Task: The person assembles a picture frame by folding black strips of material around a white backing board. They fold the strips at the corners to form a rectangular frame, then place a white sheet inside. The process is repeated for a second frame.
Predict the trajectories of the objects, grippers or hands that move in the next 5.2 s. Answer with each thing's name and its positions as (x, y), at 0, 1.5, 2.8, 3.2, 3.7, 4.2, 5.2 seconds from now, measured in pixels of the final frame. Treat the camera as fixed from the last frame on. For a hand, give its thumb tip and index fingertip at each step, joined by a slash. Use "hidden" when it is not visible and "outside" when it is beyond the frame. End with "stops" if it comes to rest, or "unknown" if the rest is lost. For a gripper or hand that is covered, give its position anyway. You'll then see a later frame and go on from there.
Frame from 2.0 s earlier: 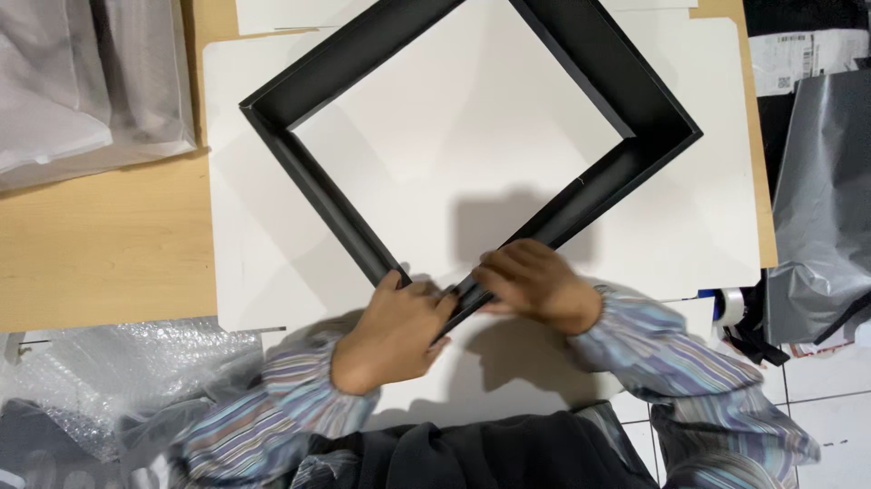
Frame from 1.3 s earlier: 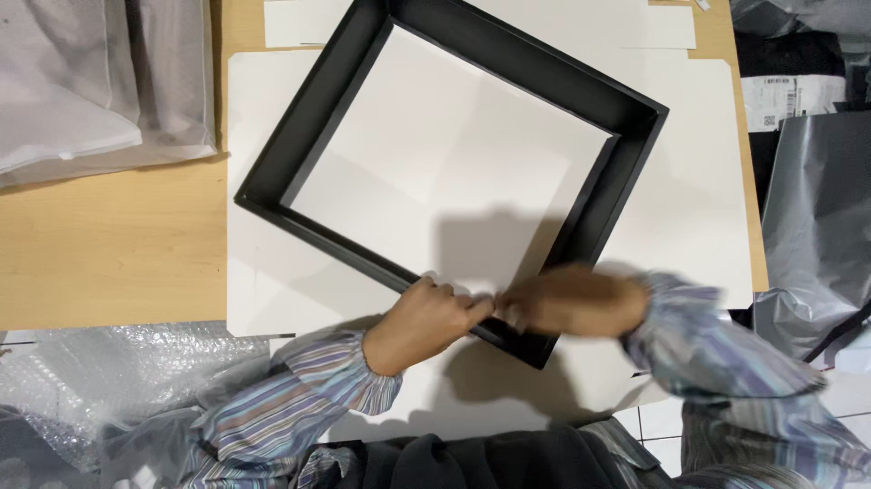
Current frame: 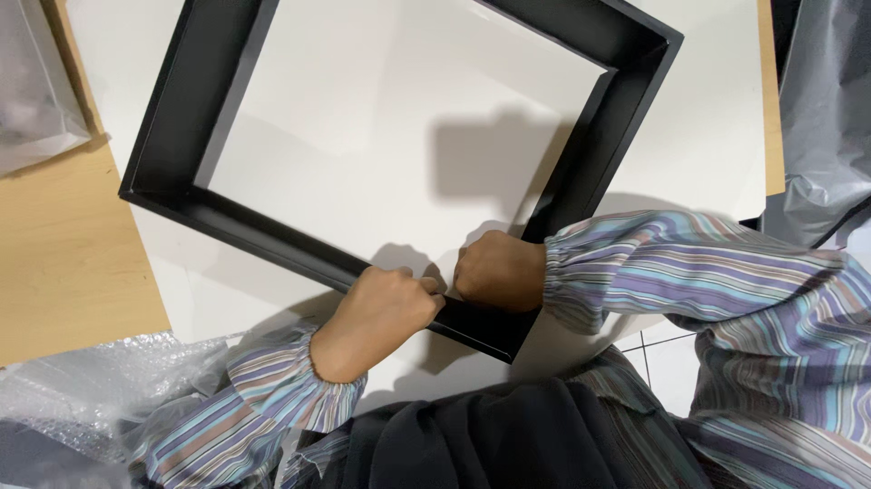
black cardboard box tray with white base: (401, 122) (406, 131) (838, 260) outside stops
black-and-white die-cut cardboard sheet: (435, 149) (435, 149) (435, 149) (434, 175) (435, 165) (389, 172) (532, 65)
left hand: (417, 305)/(423, 306) (338, 281)/(345, 258) (212, 263)/(160, 245) (199, 215)/(160, 205) (156, 202)/(129, 182) (191, 218)/(124, 154) (199, 110)/(169, 101)
right hand: (492, 295)/(487, 293) (552, 197)/(607, 142) (783, 301)/(805, 354) (656, 146)/(711, 130) (673, 129)/(730, 108) (646, 207)/(674, 92) (814, 183)/(787, 131)

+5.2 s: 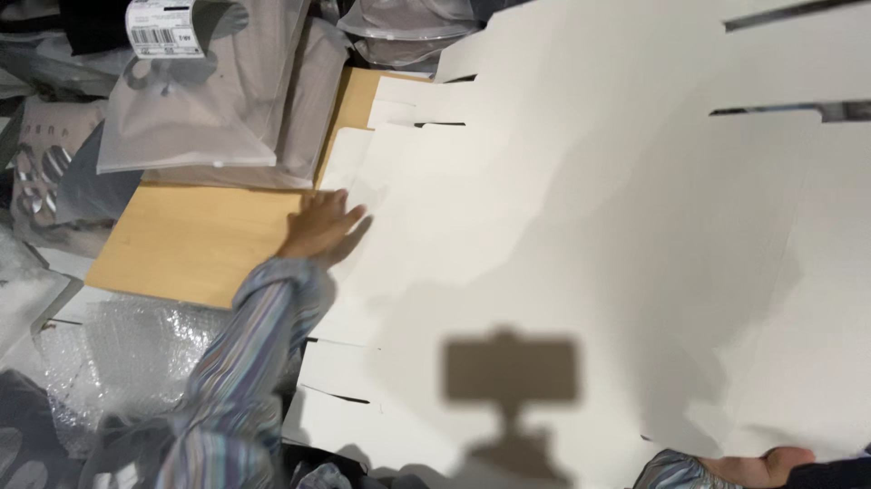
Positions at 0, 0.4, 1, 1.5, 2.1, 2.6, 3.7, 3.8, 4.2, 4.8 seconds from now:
black-and-white die-cut cardboard sheet: (585, 258) (563, 283) (496, 272) (482, 278) (482, 279) (483, 285) (474, 273) (474, 273) (483, 267) (501, 254)
left hand: (363, 212)/(344, 202) (378, 183)/(362, 174) (440, 289)/(434, 240) (464, 310)/(499, 290) (461, 323)/(501, 297) (460, 324)/(497, 296) (439, 338)/(457, 291) (437, 419)/(456, 373) (382, 288)/(377, 265) (412, 285)/(403, 267)
right hand: (807, 438)/(780, 389) (760, 419)/(755, 391) (517, 370)/(510, 316) (509, 371)/(511, 312) (537, 237)/(553, 210) (534, 313)/(531, 272) (511, 354)/(515, 305) (511, 358)/(515, 305) (497, 255)/(500, 240) (477, 260)/(504, 218)

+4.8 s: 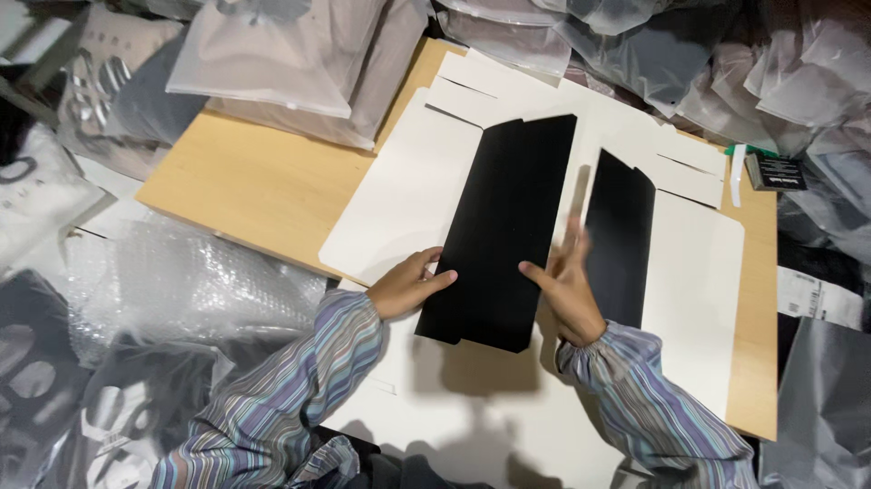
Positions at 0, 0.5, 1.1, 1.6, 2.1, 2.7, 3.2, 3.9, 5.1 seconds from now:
black-and-white die-cut cardboard sheet: (544, 265) (535, 269) (529, 254) (513, 253) (514, 261) (522, 265) (526, 268) (545, 271) (530, 272)
left hand: (452, 278)/(440, 257) (452, 301)/(436, 258) (426, 280)/(426, 274) (420, 212)/(402, 220) (424, 173)/(412, 189) (441, 195)/(424, 189) (425, 200)/(426, 193) (449, 269)/(440, 243) (466, 175)/(452, 182)
right hand: (524, 267)/(556, 230) (466, 273)/(462, 260) (427, 258)/(423, 254) (435, 218)/(439, 204) (444, 175)/(458, 169) (444, 173)/(432, 177) (434, 180)/(429, 182) (487, 221)/(482, 215) (466, 194)/(464, 199)

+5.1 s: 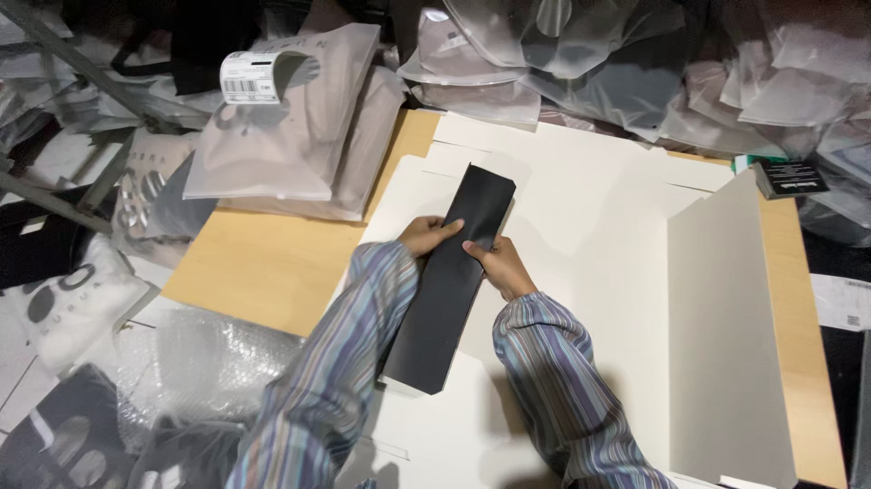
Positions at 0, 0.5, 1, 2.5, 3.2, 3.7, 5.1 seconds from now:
black-and-white die-cut cardboard sheet: (544, 312) (546, 309) (555, 314) (553, 323) (558, 325) (552, 323) (560, 323)
left hand: (464, 225)/(454, 232) (462, 221)/(451, 229) (449, 186)/(435, 200) (461, 222)/(479, 198) (469, 218)/(483, 197) (476, 231)/(483, 202) (475, 230)/(484, 199)
right hand: (466, 243)/(466, 247) (458, 249)/(466, 260) (452, 249)/(467, 261) (462, 230)/(480, 205) (458, 254)/(477, 237) (453, 293)/(466, 265) (438, 384)/(446, 343)

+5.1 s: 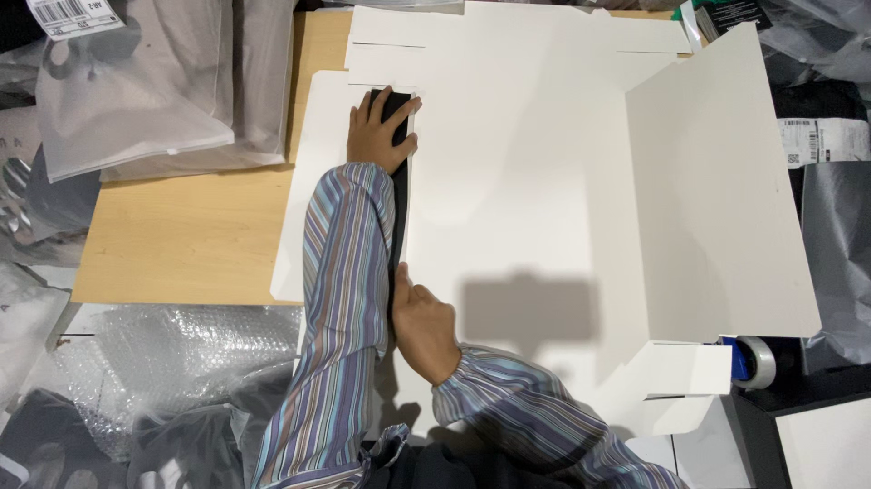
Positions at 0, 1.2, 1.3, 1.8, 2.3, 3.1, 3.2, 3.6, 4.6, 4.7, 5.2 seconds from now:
black-and-white die-cut cardboard sheet: (517, 217) (464, 210) (441, 200) (434, 221) (451, 212) (453, 214) (454, 209) (457, 214) stops
left hand: (414, 141)/(417, 104) (533, 164)/(531, 149) (578, 256)/(568, 237) (558, 291)/(544, 274) (576, 294)/(586, 290) (577, 195)/(581, 166) (577, 196)/(580, 169) (578, 195)/(583, 166) (574, 198)/(580, 174) stops
right hand: (409, 304)/(408, 263) (645, 287)/(637, 222) (577, 301)/(593, 244) (566, 315)/(601, 262) (599, 262)/(618, 263) (604, 174)/(618, 183) (602, 177)/(620, 184) (600, 93)/(613, 107) (598, 77)/(605, 95) (603, 74)/(610, 91) (608, 130)/(618, 144)

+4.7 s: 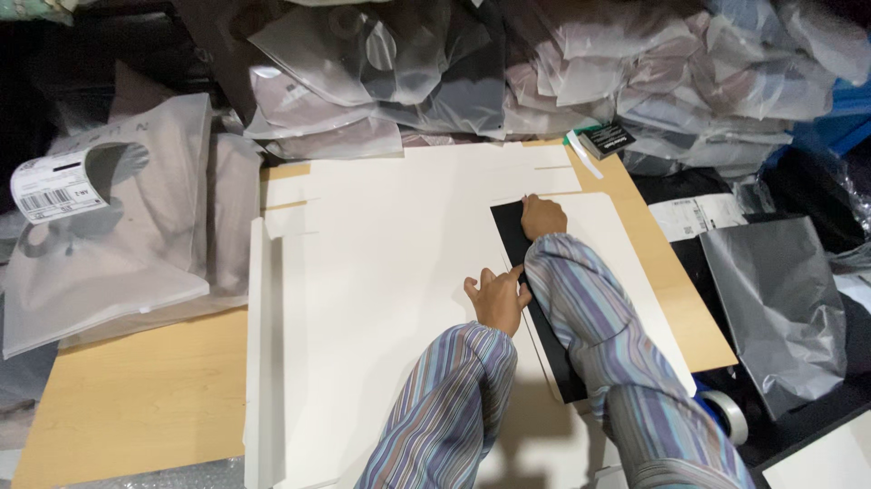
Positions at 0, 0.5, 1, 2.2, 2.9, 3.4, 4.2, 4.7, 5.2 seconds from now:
black-and-white die-cut cardboard sheet: (415, 323) (419, 325) (419, 329) (418, 328) (432, 317) (434, 317) (416, 315) (414, 325) (417, 323)
left hand: (524, 287)/(524, 268) (522, 286)/(525, 268) (520, 289)/(523, 272) (524, 299)/(525, 276) (501, 271)/(501, 253) (507, 275)/(509, 263) (499, 274)/(502, 268) (498, 278)/(502, 274) (498, 281)/(503, 276)
right hand: (521, 189)/(530, 200) (537, 230)/(548, 238) (554, 275)/(559, 280) (593, 355)/(596, 365) (506, 236)/(530, 217) (499, 222)/(508, 221) (505, 244)/(517, 227) (509, 257)/(519, 251) (525, 277)/(525, 271)

